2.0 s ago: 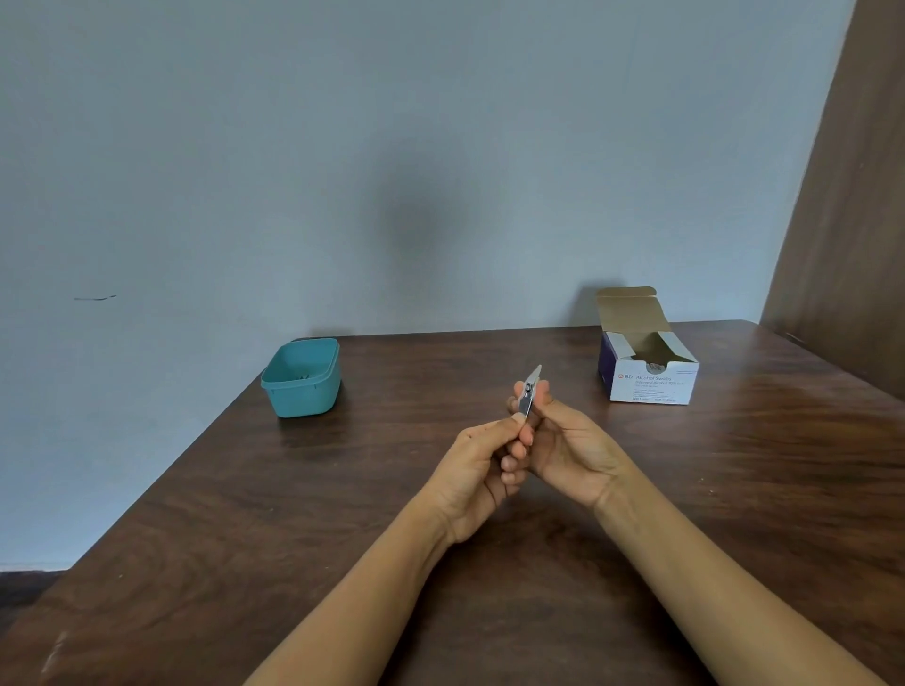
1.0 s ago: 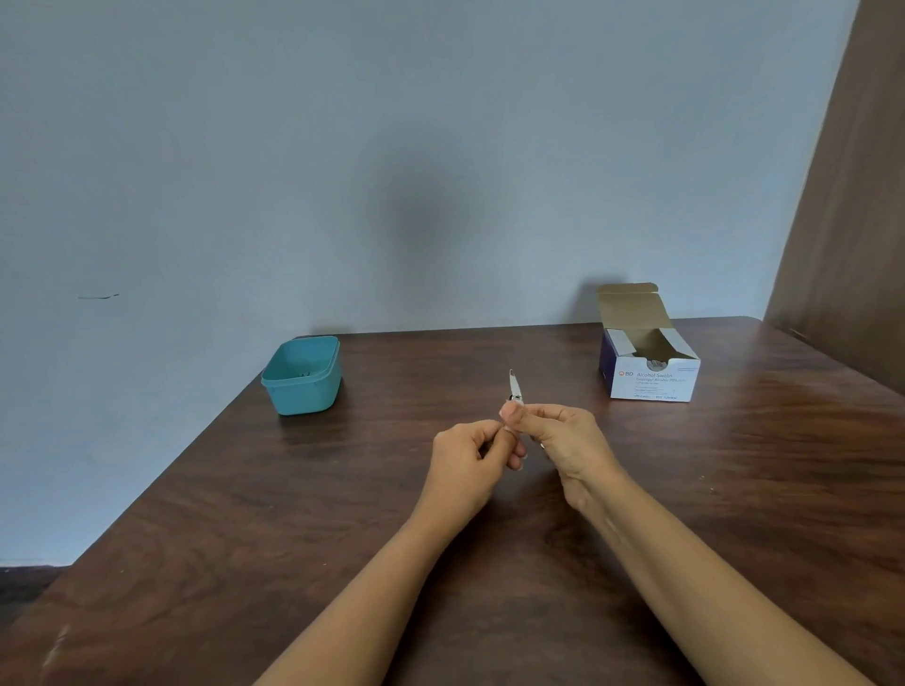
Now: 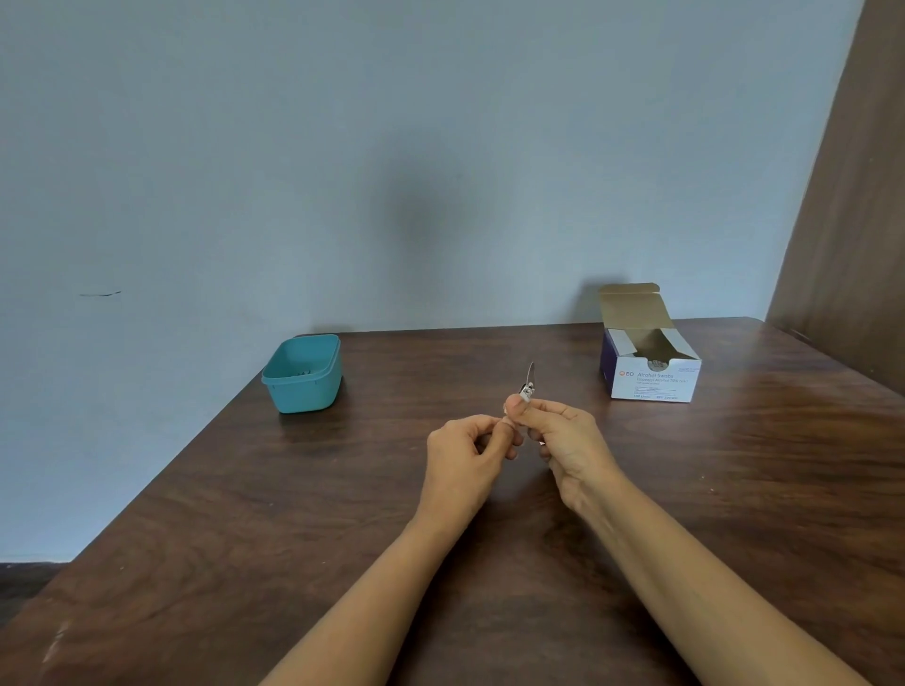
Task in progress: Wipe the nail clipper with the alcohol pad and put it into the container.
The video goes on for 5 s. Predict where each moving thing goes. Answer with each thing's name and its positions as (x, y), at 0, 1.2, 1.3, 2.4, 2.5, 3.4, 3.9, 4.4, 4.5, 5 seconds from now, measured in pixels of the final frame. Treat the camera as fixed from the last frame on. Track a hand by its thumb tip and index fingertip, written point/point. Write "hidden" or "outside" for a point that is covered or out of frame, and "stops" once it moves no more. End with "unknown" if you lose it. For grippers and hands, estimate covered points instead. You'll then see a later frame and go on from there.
metal nail clipper: (527, 392) (516, 393) (520, 393) (515, 399) (514, 400) (498, 384) (505, 389) (505, 392) (498, 390) (511, 390)
white alcohol pad: (522, 400) (509, 404) (512, 402) (510, 406) (506, 404) (499, 395) (504, 403) (512, 397) (507, 399) (528, 376)
left hand: (509, 420)/(525, 439) (510, 428)/(526, 453) (512, 429)/(530, 455) (515, 435)/(531, 458) (517, 435)/(534, 457) (500, 418)/(519, 435) (501, 423)/(518, 447) (505, 425)/(524, 449) (503, 422)/(521, 447) (513, 427)/(532, 447)
right hand: (504, 400)/(504, 410) (499, 405)/(503, 407) (501, 405)/(510, 407) (509, 391)/(506, 407) (513, 388)/(500, 410) (511, 393)/(497, 402) (500, 408)/(499, 408) (509, 394)/(502, 402) (503, 405)/(497, 409) (518, 384)/(517, 389)

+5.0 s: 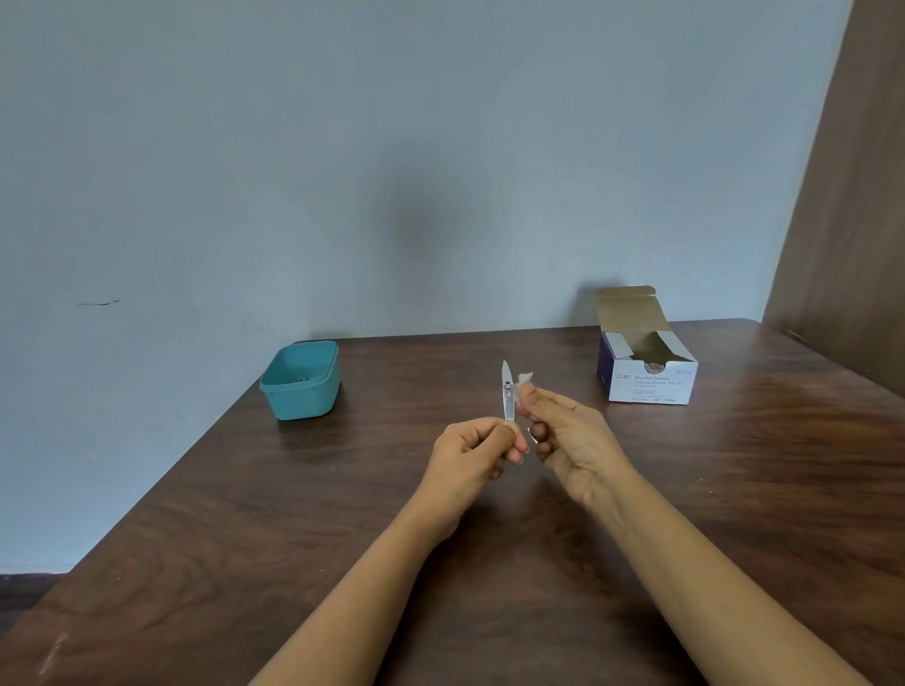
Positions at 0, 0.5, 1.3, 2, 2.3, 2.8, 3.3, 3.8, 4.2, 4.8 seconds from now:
white alcohol pad: (525, 380) (515, 386) (510, 409) (504, 421) (503, 422) (502, 420) (519, 392) (504, 398) stops
left hand: (510, 431)/(529, 452) (502, 421)/(521, 444) (504, 427)/(518, 453) (501, 438)/(512, 465) (501, 438)/(510, 468) (500, 434)/(510, 464) (502, 426)/(515, 454) (499, 423)/(514, 450) (504, 430)/(516, 459) (506, 427)/(518, 459)
right hand: (515, 388)/(514, 394) (516, 389)/(514, 387) (510, 401)/(507, 410) (500, 413)/(502, 420) (503, 415)/(500, 426) (502, 415)/(496, 430) (522, 400)/(520, 396) (501, 408)/(497, 411) (497, 410)/(496, 421) (494, 407)/(493, 423)

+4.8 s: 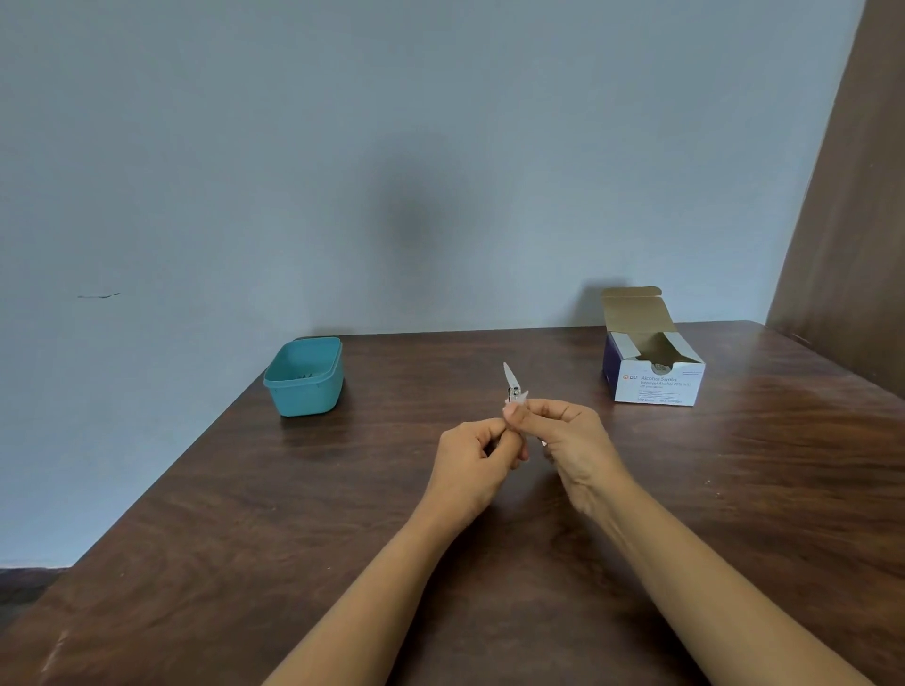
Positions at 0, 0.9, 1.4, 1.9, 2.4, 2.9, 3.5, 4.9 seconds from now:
metal nail clipper: (513, 392) (516, 384) (497, 400) (494, 399) (485, 392) (506, 420) (509, 447) (489, 396)
white alcohol pad: (519, 402) (514, 406) (503, 424) (495, 429) (503, 411) (521, 390) (511, 407) (517, 400)
left hand: (515, 426)/(527, 459) (492, 403)/(508, 403) (499, 404)/(514, 403) (496, 404)/(512, 401) (487, 391)/(502, 393) (513, 415)/(528, 428) (519, 432)/(533, 451) (490, 397)/(498, 394)
right hand: (503, 406)/(502, 422) (507, 396)/(501, 418) (490, 431)/(483, 434) (492, 437)/(482, 440) (500, 411)/(500, 425) (520, 392)/(512, 405) (512, 411)/(501, 426) (507, 403)/(509, 406)

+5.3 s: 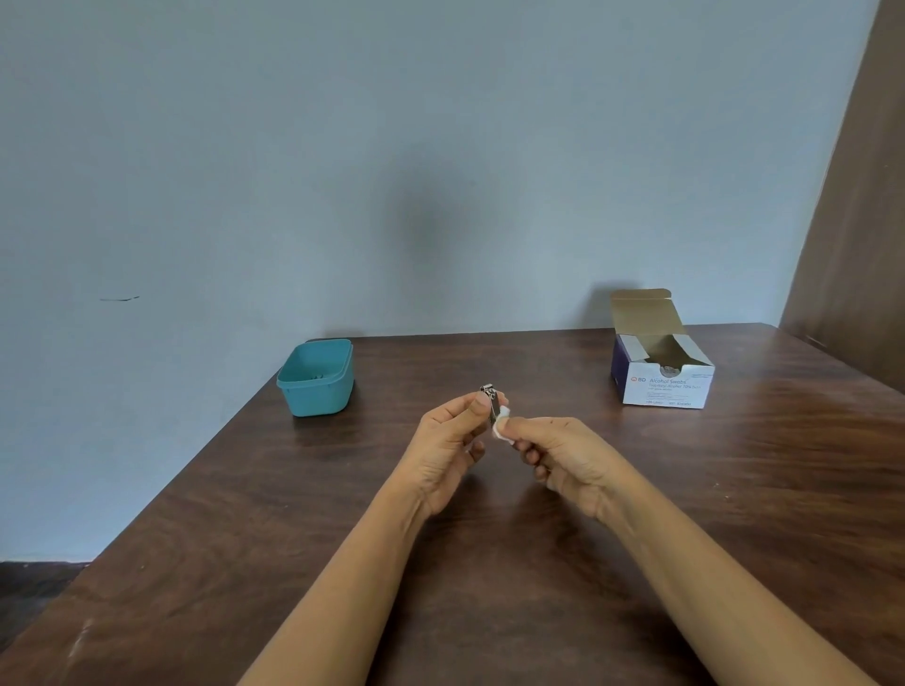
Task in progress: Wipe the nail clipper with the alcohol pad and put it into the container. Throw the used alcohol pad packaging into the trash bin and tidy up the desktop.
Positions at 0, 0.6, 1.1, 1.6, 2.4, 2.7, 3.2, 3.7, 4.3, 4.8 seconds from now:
metal nail clipper: (492, 402) (474, 400) (402, 363) (306, 299) (330, 376) (333, 377) (325, 375) stops
white alcohol pad: (502, 424) (511, 428) (500, 421) (435, 375) (385, 372) (384, 374) (386, 368) (448, 371) (577, 410) (574, 413)
left hand: (497, 400)/(513, 405) (478, 389)/(496, 397) (406, 356)/(421, 352) (310, 295)/(325, 299) (315, 360)/(305, 349) (317, 369)/(309, 354) (317, 324)/(309, 321) (403, 327)/(397, 329) (528, 418)/(524, 425) (557, 430)/(547, 425)
right hand: (490, 426)/(498, 437) (504, 436)/(506, 441) (496, 424)/(495, 431) (430, 380)/(432, 382) (389, 370)/(386, 377) (388, 371)/(385, 380) (385, 368)/(385, 374) (443, 371)/(444, 380) (574, 415)/(580, 410) (581, 413)/(569, 408)

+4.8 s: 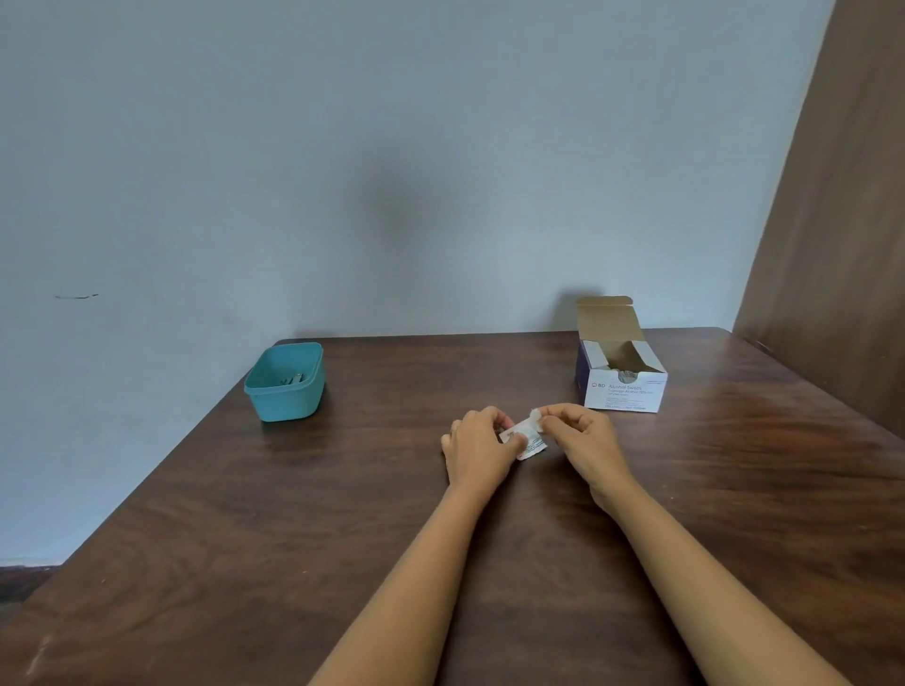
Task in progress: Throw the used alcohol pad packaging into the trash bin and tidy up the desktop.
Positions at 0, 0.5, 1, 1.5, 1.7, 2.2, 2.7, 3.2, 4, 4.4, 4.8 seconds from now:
printed alcohol pad wrapper: (525, 440) (522, 420) (526, 430) (523, 425) (526, 427) (526, 427) (525, 429) (526, 426) (535, 433) stops
left hand: (520, 434)/(511, 430) (522, 419)/(525, 409) (535, 422)/(535, 416) (523, 424)/(528, 412) (524, 427)/(530, 412) (524, 429)/(530, 413) (518, 414)/(531, 417) (522, 427)/(522, 409) (527, 431)/(532, 429) stops
right hand: (542, 419)/(532, 414) (541, 418)/(542, 415) (530, 422)/(539, 424) (529, 422)/(536, 410) (534, 427)/(535, 416) (534, 426)/(536, 415) (542, 426)/(530, 418) (547, 408)/(536, 406) (538, 433)/(537, 422) (538, 423)/(537, 422) (544, 441)/(536, 431)

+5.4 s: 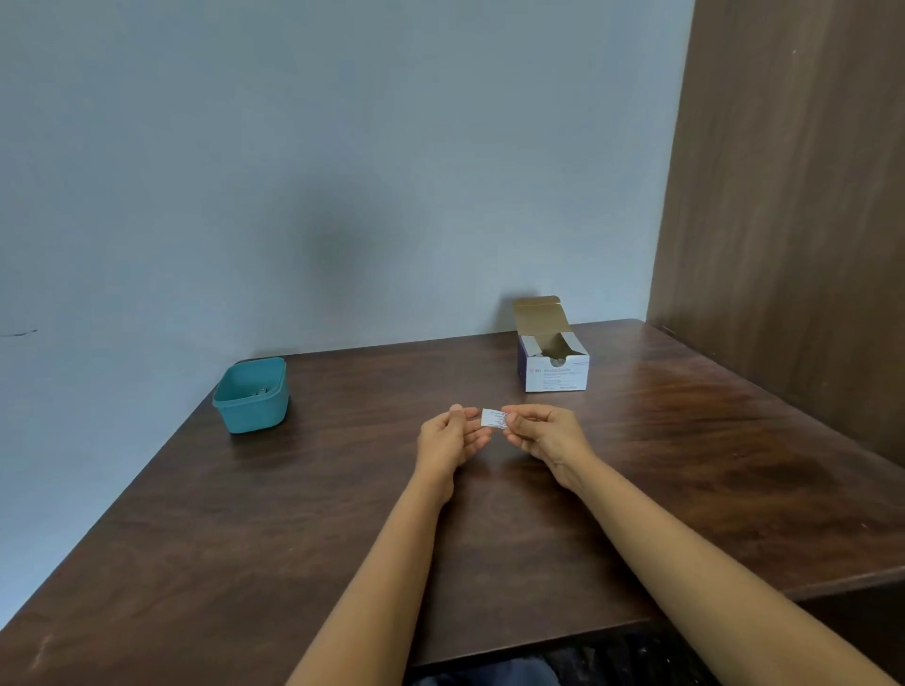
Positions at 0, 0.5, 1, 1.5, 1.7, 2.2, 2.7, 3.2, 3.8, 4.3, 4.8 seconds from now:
printed alcohol pad wrapper: (493, 419) (735, 485) outside outside hidden hidden hidden hidden hidden hidden hidden
left hand: (459, 405)/(481, 413) (672, 479)/(708, 506) outside outside outside (774, 493)/(809, 511) (551, 403)/(563, 408) (533, 384)/(503, 366) (548, 376)/(528, 343) (543, 373)/(527, 338) (546, 370)/(511, 333)
right hand: (506, 419)/(501, 414) (748, 495)/(742, 484) outside outside outside (842, 555)/(846, 579) (624, 384)/(632, 391) (595, 341)/(598, 346) (594, 313)/(579, 330) (591, 279)/(563, 297) (561, 337)/(556, 322)

